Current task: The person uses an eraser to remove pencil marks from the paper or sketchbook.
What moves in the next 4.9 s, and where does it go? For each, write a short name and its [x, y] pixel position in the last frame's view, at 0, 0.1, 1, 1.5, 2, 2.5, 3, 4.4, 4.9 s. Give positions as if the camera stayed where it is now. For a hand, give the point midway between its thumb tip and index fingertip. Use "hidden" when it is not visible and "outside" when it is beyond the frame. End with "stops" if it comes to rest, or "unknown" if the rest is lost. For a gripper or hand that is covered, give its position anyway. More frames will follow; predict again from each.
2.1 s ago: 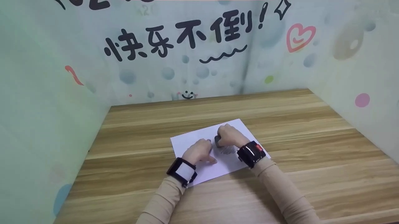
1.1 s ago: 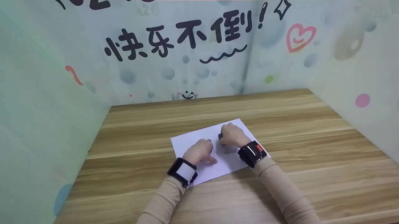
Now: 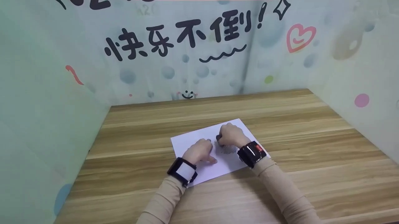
dark gray eraser: [219, 138] [218, 140] [220, 137] [221, 136] [220, 140] [218, 141] [228, 120] [218, 135] [218, 137]

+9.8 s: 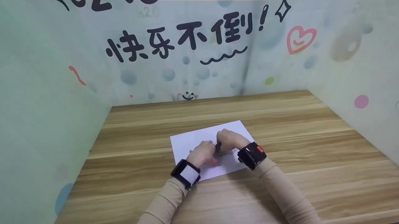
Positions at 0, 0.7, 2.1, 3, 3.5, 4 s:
dark gray eraser: [218, 146] [218, 144] [226, 134] [220, 145] stops
right hand: [221, 144] [221, 142] [228, 135] [222, 144] stops

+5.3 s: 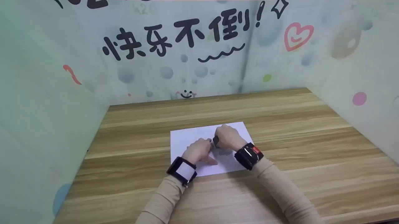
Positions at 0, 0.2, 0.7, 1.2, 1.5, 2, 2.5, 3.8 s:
dark gray eraser: hidden [215, 146] [225, 130] [221, 134] [217, 140] [219, 138] [220, 137] [213, 147]

